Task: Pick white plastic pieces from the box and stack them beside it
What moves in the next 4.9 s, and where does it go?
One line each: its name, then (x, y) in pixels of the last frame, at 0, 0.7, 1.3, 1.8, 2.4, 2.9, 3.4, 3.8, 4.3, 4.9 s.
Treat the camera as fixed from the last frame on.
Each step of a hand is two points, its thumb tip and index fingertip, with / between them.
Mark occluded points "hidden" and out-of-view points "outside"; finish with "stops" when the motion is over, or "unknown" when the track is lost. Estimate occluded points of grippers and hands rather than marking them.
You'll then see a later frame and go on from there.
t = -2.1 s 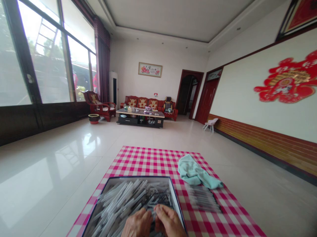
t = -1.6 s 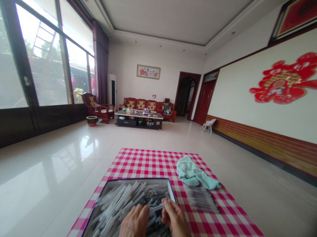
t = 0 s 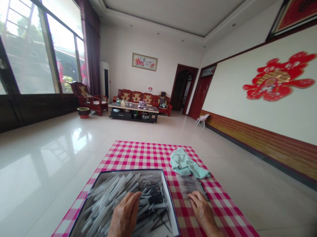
translucent white pen barrel: hidden hidden (157, 206) (151, 200) (145, 193) (144, 187) (137, 180) (135, 178) stops
left hand: (139, 200)/(143, 194) (134, 196)/(138, 191) (135, 196)/(139, 192) (140, 199)/(143, 194) (140, 199)/(145, 192) (143, 190)/(142, 193) (138, 184)/(140, 178) (135, 184)/(136, 181) (132, 182)/(134, 176) (132, 182)/(134, 177)
right hand: (192, 198)/(187, 197) (174, 195)/(169, 197) (165, 205)/(161, 205) (160, 192)/(159, 192) (160, 193)/(159, 192) (157, 211)/(152, 216) (163, 197)/(158, 197) (164, 193)/(160, 193) (162, 190)/(157, 190) (155, 194)/(150, 193)

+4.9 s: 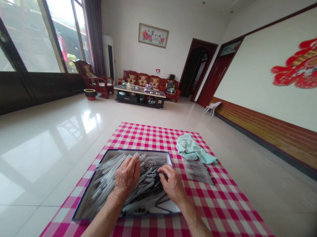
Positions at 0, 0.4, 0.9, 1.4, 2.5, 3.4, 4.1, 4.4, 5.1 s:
translucent white pen barrel: (141, 157) (141, 158) (143, 157) (146, 163) (149, 165) stops
thin black pen refill: hidden hidden (167, 166) (162, 158) (153, 165) hidden hidden hidden hidden
left hand: (139, 161)/(140, 157) (141, 164)/(142, 162) (142, 165)/(144, 160) (144, 168)/(147, 162) (147, 169)/(151, 164) (147, 169)/(149, 164) (147, 169)/(149, 165) (147, 169)/(149, 165) (148, 171)/(151, 165)
right hand: (161, 174)/(156, 173) (152, 174)/(148, 176) (161, 161)/(159, 162) (179, 154)/(177, 154) (156, 162)/(155, 165) (157, 196)/(152, 199) (139, 211)/(132, 216) (135, 211)/(135, 214) (154, 179)/(154, 178)

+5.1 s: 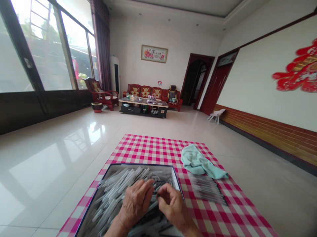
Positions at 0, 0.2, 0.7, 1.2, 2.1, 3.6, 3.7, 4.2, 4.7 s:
translucent white pen barrel: (153, 184) (155, 190) (156, 191) (156, 190) (156, 190) (158, 192) stops
left hand: (152, 188)/(155, 182) (154, 192)/(158, 187) (155, 195)/(158, 196) (155, 194)/(158, 196) (155, 194)/(157, 199) stops
right hand: (158, 198)/(158, 197) (160, 196)/(160, 196) (159, 193)/(158, 193) (160, 192)/(159, 191) (160, 192)/(157, 191) (162, 187)/(162, 198) (162, 190)/(161, 196) (164, 189)/(162, 196) (163, 187)/(163, 200)

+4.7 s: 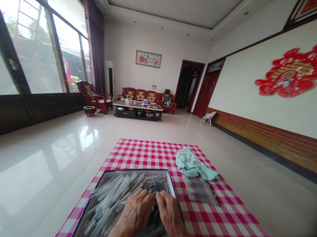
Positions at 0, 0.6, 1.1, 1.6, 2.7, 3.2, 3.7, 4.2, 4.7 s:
translucent white pen barrel: (154, 197) (153, 197) (155, 196) (139, 186) (148, 182) (151, 185) (151, 186) (153, 190) (153, 191)
left hand: (152, 201)/(153, 205) (151, 202)/(152, 208) (150, 197)/(153, 199) (143, 186)/(138, 172) (145, 190)/(147, 182) (147, 192)/(150, 182) (147, 193)/(151, 186) (150, 195)/(155, 189) (150, 195)/(155, 190)
right hand: (158, 192)/(158, 205) (155, 194)/(156, 206) (162, 188)/(161, 202) (173, 180)/(166, 188) (165, 199)/(158, 200) (163, 202)/(158, 201) (159, 185)/(157, 182) (164, 185)/(165, 182) (162, 185)/(163, 183)

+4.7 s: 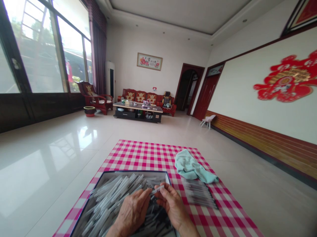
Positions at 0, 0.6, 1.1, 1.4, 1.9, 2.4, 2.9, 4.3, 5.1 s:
translucent white pen barrel: (152, 193) (151, 197) (151, 198) (152, 198) (153, 198) (149, 193) (157, 185) (197, 202) hidden
clear pen cap: (159, 189) (156, 194) (154, 197) (154, 197) hidden hidden hidden hidden hidden
left hand: (149, 197)/(153, 192) (148, 198)/(150, 202) (149, 200)/(147, 207) (150, 199)/(148, 206) (151, 200)/(151, 197) (148, 197)/(150, 200) (146, 195)/(149, 189) (141, 191)/(145, 184) (137, 187)/(139, 182)
right hand: (161, 187)/(161, 184) (156, 194)/(156, 195) (158, 197)/(155, 204) (157, 197)/(156, 203) (158, 193)/(158, 199) (155, 197)/(147, 195) (164, 186)/(168, 175) (198, 205)/(192, 202) (152, 197)/(145, 199)

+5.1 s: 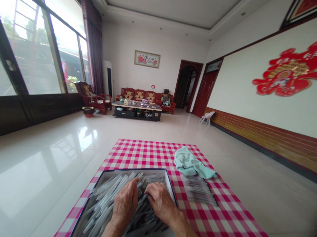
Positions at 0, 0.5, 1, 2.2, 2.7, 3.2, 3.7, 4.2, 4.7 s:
translucent white pen barrel: hidden (144, 194) (149, 186) (144, 184) (144, 184) (145, 185) stops
thin black pen refill: hidden hidden hidden hidden (164, 178) (164, 180) (159, 181) stops
left hand: (136, 185)/(139, 180) (138, 186)/(141, 184) (143, 189)/(146, 184) (143, 189)/(146, 184) (143, 190)/(147, 184) (143, 191)/(148, 185) (145, 193)/(149, 188) (147, 193)/(150, 184) (146, 192)/(149, 187)
right hand: (151, 195)/(145, 196) (153, 193)/(147, 193) (156, 186)/(153, 179) (156, 212)/(151, 215) (174, 177)/(174, 176) (174, 177)/(173, 176) (171, 170)/(172, 169) (169, 173)/(171, 171) (167, 173)/(169, 173)

